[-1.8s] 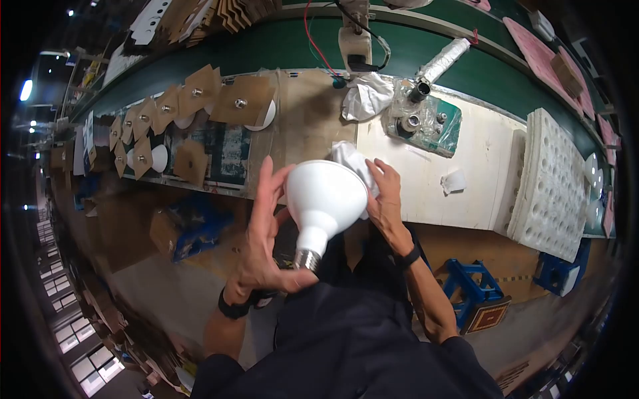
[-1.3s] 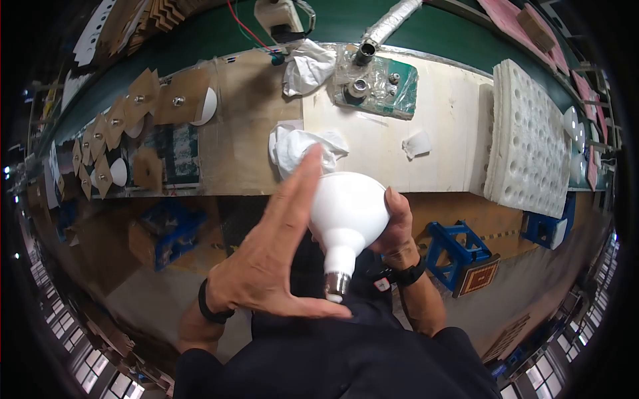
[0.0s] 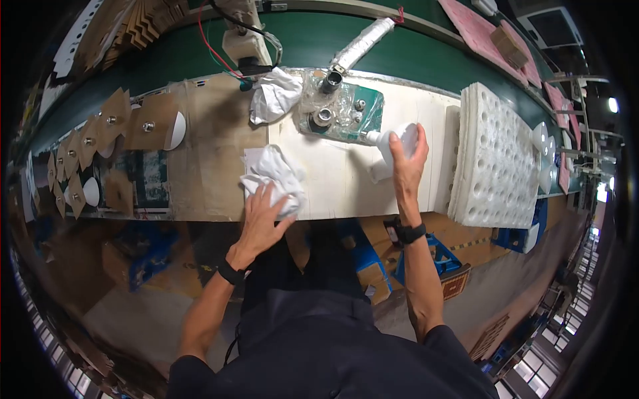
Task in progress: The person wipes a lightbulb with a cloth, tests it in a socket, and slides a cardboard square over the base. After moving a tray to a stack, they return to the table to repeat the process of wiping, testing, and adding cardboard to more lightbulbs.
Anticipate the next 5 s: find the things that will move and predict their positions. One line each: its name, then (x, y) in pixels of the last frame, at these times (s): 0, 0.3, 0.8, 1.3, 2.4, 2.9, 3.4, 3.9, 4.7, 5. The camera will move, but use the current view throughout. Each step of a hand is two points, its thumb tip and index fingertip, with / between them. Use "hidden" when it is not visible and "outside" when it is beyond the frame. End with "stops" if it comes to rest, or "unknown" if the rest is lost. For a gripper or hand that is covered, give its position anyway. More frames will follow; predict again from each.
white lightbulb: (395, 145) (382, 108) (373, 103) (365, 103) (389, 211) (247, 243) (239, 268) (163, 247) (74, 241) (82, 226)
cardboard square with hole: (118, 191) (118, 191) (118, 191) (118, 191) (118, 191) (116, 183) (118, 196) (100, 269) (71, 243) (80, 208)
cardboard square with hole: hidden hidden hidden hidden hidden hidden hidden (72, 238) (101, 201) (129, 198)
stack of cardboard squares: (118, 193) (118, 193) (118, 193) (118, 193) (118, 193) (118, 193) (118, 193) (118, 193) (113, 198) (142, 197)
left hand: (285, 210)/(277, 190) (273, 218)/(267, 202) (261, 216)/(254, 201) (279, 212)/(273, 191) (210, 207)/(200, 198) (131, 194)/(133, 176) (115, 198)/(114, 195) (104, 270)/(110, 254) (75, 245)/(70, 238) (86, 209)/(84, 202)
right hand: (391, 138)/(420, 126) (359, 113)/(393, 93) (358, 110)/(392, 91) (353, 106)/(390, 85) (420, 196)/(380, 185) (273, 243)/(252, 222) (266, 283)/(255, 256) (159, 248)/(158, 232) (121, 195)/(123, 173) (153, 192)/(162, 190)

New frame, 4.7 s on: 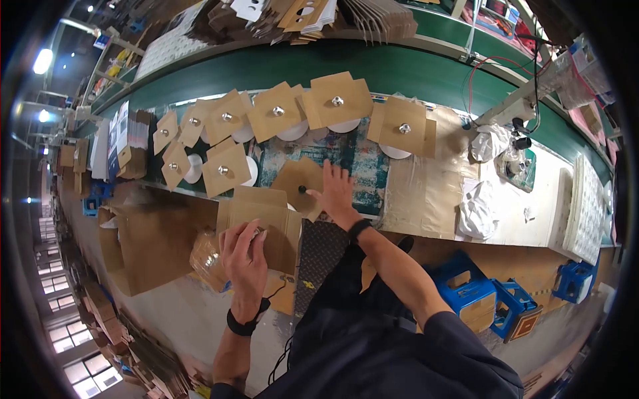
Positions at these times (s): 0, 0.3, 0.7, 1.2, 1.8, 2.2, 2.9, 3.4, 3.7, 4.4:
white lightbulb: (262, 227) (279, 212) (304, 192) (329, 172) stops
white lightbulb: hidden hidden hidden hidden (608, 185) (612, 188) (609, 185) hidden hidden (600, 246)
cardboard square with hole: (260, 229) (280, 185) (289, 163) (299, 165) stops
cardboard square with hole: (301, 187) (347, 195) (410, 193) stops
stack of cardboard squares: (301, 189) (347, 198) (405, 194) stops
left hand: (262, 234)/(257, 221) (285, 190)/(286, 180) (296, 171)/(286, 159) (435, 233)/(428, 216) (508, 237)/(503, 222) (514, 237)/(509, 223) (582, 233)/(589, 218) (592, 219)/(597, 199) (602, 235)/(607, 217) (538, 297)/(559, 286)
right hand: (314, 189)/(327, 165) (368, 196)/(376, 196) (434, 197)/(437, 198) (595, 230)/(592, 229) (603, 180)/(611, 186) stops

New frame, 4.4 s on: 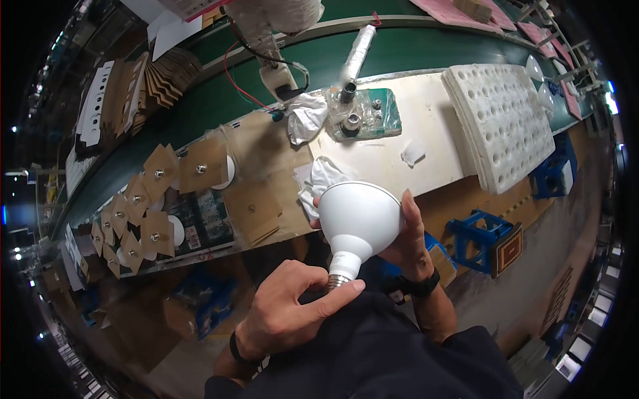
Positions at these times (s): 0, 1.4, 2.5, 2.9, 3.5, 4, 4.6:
white lightbulb: (357, 224) (427, 144) (366, 197) (395, 177) (338, 193) (328, 200) (380, 168)
large white cloth: (321, 185) (321, 185) (321, 185) (321, 185) (321, 185) (321, 185) (367, 170)
small white wipe: (412, 153) (403, 178) (369, 226) (412, 164) (412, 159) stops
left hand: (338, 300)/(357, 286) (411, 235)/(360, 148) (293, 207)/(333, 199) (389, 278)/(328, 181) (362, 289)/(307, 191) (306, 226)/(281, 196) (386, 195)/(358, 165)
right hand: (412, 187)/(340, 186) (406, 186)/(413, 162) (368, 235)/(380, 217) (412, 160)/(416, 152) (370, 179)/(320, 210) (388, 181)/(336, 186) (390, 188)/(389, 148)

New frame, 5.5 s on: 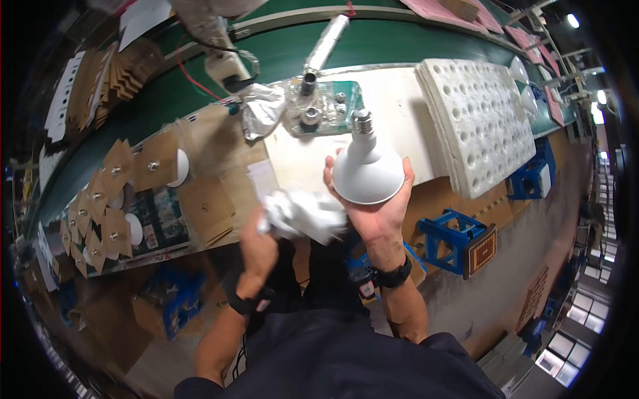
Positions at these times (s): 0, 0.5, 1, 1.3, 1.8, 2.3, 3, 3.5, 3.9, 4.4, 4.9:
white lightbulb: (367, 169) (392, 167) (405, 149) (380, 109) (357, 89) (363, 90) (233, 233) (149, 231) (148, 220) stops
large white cloth: (303, 214) (286, 191) stops
cardboard square with hole: (207, 207) (207, 207) (207, 207) (207, 207) (207, 207) (201, 216) (160, 258) (134, 233) (130, 224) stops
stack of cardboard squares: (208, 210) (208, 210) (208, 210) (208, 210) (208, 210) (208, 210) (208, 210) (212, 210) (225, 207) (216, 205) (216, 205)
left hand: (265, 219)/(268, 206) (273, 196)/(254, 176) (234, 202)/(197, 200) (232, 205)/(197, 197) (239, 209)/(212, 204) (191, 231)/(192, 234) (178, 291)/(182, 285) (134, 243)/(131, 236) (147, 227)/(135, 216) (219, 217)/(197, 205) (319, 201)/(310, 176)
right hand: (406, 159)/(357, 144) (423, 142)/(379, 130) (436, 120)/(389, 108) (378, 99)/(397, 86) (347, 99)/(369, 74) (342, 92)/(366, 69) (216, 220)/(207, 225) (202, 210)/(215, 188) (223, 204)/(231, 202) (278, 206)/(280, 187) (533, 103)/(542, 109)

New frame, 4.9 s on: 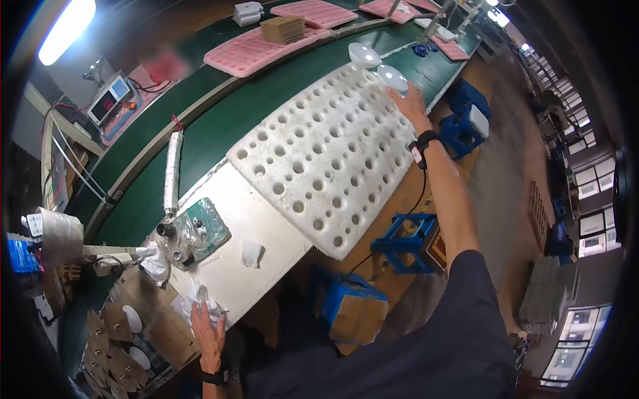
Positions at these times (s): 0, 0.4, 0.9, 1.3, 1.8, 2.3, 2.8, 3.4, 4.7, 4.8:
white lightbulb: (391, 80) (385, 73) (408, 77) (414, 82) (297, 207) (177, 336) (163, 355) (193, 339) (165, 342) (161, 343)
small white wipe: (252, 254) (252, 254) (252, 254) (252, 254) (252, 254) (252, 254) (254, 256) (195, 326) (262, 252) (262, 252)
left hand: (217, 318)/(200, 304) (329, 225)/(321, 185) (355, 198)/(348, 161) (355, 195)/(348, 161) (264, 261)/(253, 230) (182, 387)/(143, 332) (178, 394)/(137, 348) (204, 371)/(162, 326) (177, 372)/(139, 343) (161, 366)/(140, 346)
right hand: (386, 86)/(408, 79) (371, 72)/(396, 71) (402, 72)/(415, 64) (412, 81)/(424, 64) (339, 191)/(284, 175) (191, 311)/(179, 302) (251, 248)/(257, 242) (199, 332)/(190, 319) (206, 319)/(190, 308) (206, 306)/(197, 299)

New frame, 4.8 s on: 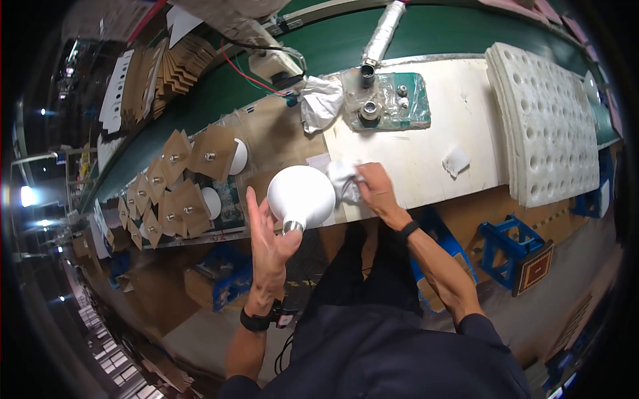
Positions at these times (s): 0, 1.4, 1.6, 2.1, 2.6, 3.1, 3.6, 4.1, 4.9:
white lightbulb: (301, 199) (326, 211) (338, 234) (346, 228) (403, 194) (410, 223) (401, 214) (412, 184) (400, 173)
large white cloth: (345, 181) (316, 193) (371, 188) (373, 170) stops
left hand: (299, 235)/(251, 190) (308, 204)/(326, 174) (314, 248)/(305, 188) (289, 226)/(329, 178) (376, 225)/(368, 182) (354, 218)/(373, 187) (358, 191)/(380, 186) (401, 201)/(367, 166) (394, 210)/(346, 151)
right hand: (359, 182)/(354, 169) (328, 211)/(325, 189) (374, 184)/(376, 177) (401, 209)/(372, 196) (435, 202)/(413, 180) (450, 182)/(397, 175) (430, 169)/(389, 179) (459, 160)/(465, 150) (424, 181)/(425, 166)

